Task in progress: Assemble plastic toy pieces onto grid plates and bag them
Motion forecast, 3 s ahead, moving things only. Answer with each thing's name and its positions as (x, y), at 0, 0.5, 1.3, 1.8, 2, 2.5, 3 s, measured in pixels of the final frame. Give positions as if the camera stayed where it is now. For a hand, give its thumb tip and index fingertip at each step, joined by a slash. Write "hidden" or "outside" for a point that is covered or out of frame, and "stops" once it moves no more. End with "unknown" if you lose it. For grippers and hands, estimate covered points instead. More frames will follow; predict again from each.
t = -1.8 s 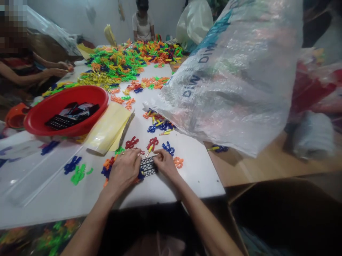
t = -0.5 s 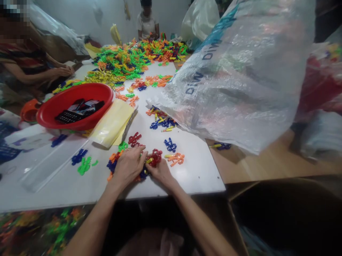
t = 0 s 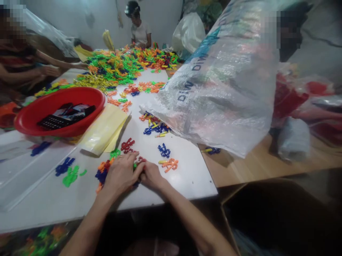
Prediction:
orange toy figure: (170, 165) (170, 165) (170, 165) (181, 170) (182, 168) (163, 156) (158, 161)
yellow plastic peg: (162, 162) (162, 162) (161, 153) (184, 167) (187, 168) (176, 170) (166, 166)
left hand: (143, 162)/(139, 153) (135, 162)/(134, 155) (138, 161)/(137, 161) (170, 166)/(168, 156) (179, 169)/(179, 163) (169, 159)/(164, 155) (164, 160)/(160, 158)
right hand: (142, 171)/(138, 170) (139, 172)/(136, 171) (163, 147)/(161, 142) (187, 168)/(186, 167) (190, 172)/(190, 172) (179, 173)/(178, 173) (171, 170)/(169, 170)

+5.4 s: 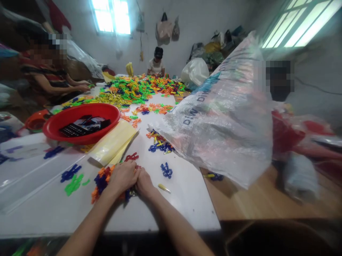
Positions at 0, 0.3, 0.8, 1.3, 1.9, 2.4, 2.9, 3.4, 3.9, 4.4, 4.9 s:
blue toy figure: hidden hidden (148, 149) (146, 155) (136, 192) hidden hidden hidden hidden hidden hidden
orange toy figure: hidden hidden (149, 159) (150, 160) (151, 163) (151, 163) (151, 160) (146, 181) (127, 180) hidden hidden
blue toy figure: hidden hidden hidden hidden (164, 167) (164, 167) (164, 167) (164, 167) (164, 167) (156, 166) (149, 165)
left hand: (140, 169)/(136, 171) (139, 170)/(137, 170) (133, 175)/(137, 175) (131, 175)/(133, 171) (138, 178)/(135, 168) (142, 185)/(136, 169) (129, 182)/(133, 171) (133, 174)/(134, 168) (134, 177)/(132, 165) (135, 181)/(139, 171) (138, 180)/(138, 169)
right hand: (134, 179)/(131, 176) (147, 147)/(146, 144) (154, 159)/(148, 157) (150, 162)/(149, 156) (134, 194)/(131, 190) (135, 201)/(132, 196) (157, 154)/(154, 155) (134, 188)/(138, 190) (130, 187)/(128, 185) (162, 157)/(160, 158) (155, 172)/(152, 170)

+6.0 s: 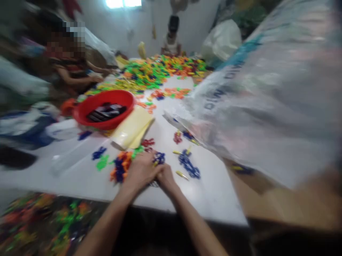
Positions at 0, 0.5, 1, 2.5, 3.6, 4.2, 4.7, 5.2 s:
dark red toy figure: (177, 137) (171, 142) (165, 147) (153, 168) hidden hidden hidden hidden
dark red toy figure: (148, 143) (148, 143) (148, 143) (148, 143) hidden hidden (204, 167) (194, 176)
left hand: (167, 165)/(162, 155) (162, 170)/(161, 164) (162, 168)/(161, 160) (162, 168)/(157, 152) (156, 171)/(159, 166) unknown

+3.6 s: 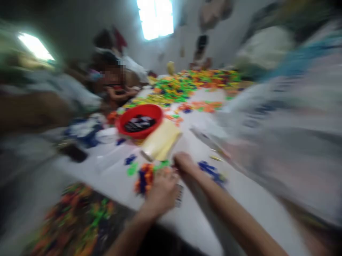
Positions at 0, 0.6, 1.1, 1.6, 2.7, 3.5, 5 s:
dark red toy figure: hidden hidden (247, 201) (234, 210) (228, 210) (210, 189) hidden
yellow plastic peg: hidden hidden hidden (218, 210) (217, 212) (201, 191) hidden

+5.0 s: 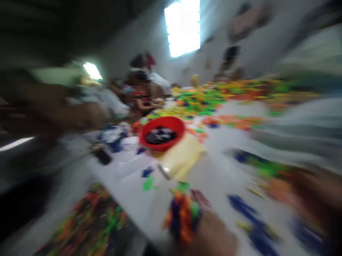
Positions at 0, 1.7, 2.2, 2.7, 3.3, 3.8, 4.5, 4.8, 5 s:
green toy figure: hidden (229, 236) (221, 233) hidden hidden hidden hidden hidden hidden
blue toy figure: hidden hidden hidden (270, 249) (272, 238) (236, 251) (216, 251) (199, 222) (199, 231)

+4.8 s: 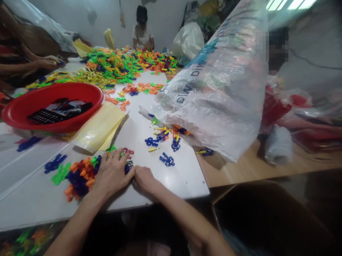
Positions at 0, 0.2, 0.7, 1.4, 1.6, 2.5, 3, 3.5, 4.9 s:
orange toy figure: hidden hidden (166, 135) (142, 159) (142, 157) (141, 169) (135, 167) hidden hidden
left hand: (137, 168)/(132, 155) (134, 172)/(133, 159) (133, 170)/(133, 160) (136, 162)/(137, 155) (136, 162)/(136, 153) (147, 173)/(139, 155) (139, 164)/(141, 155) (145, 159)/(146, 149) (128, 204)/(136, 195)
right hand: (136, 179)/(133, 177) (161, 147)/(157, 144) (171, 136)/(168, 136) (145, 167)/(145, 158) (147, 172)/(144, 164) (139, 178)/(138, 179) (162, 156)/(158, 153) (144, 163)/(146, 165) (127, 153)/(125, 151)

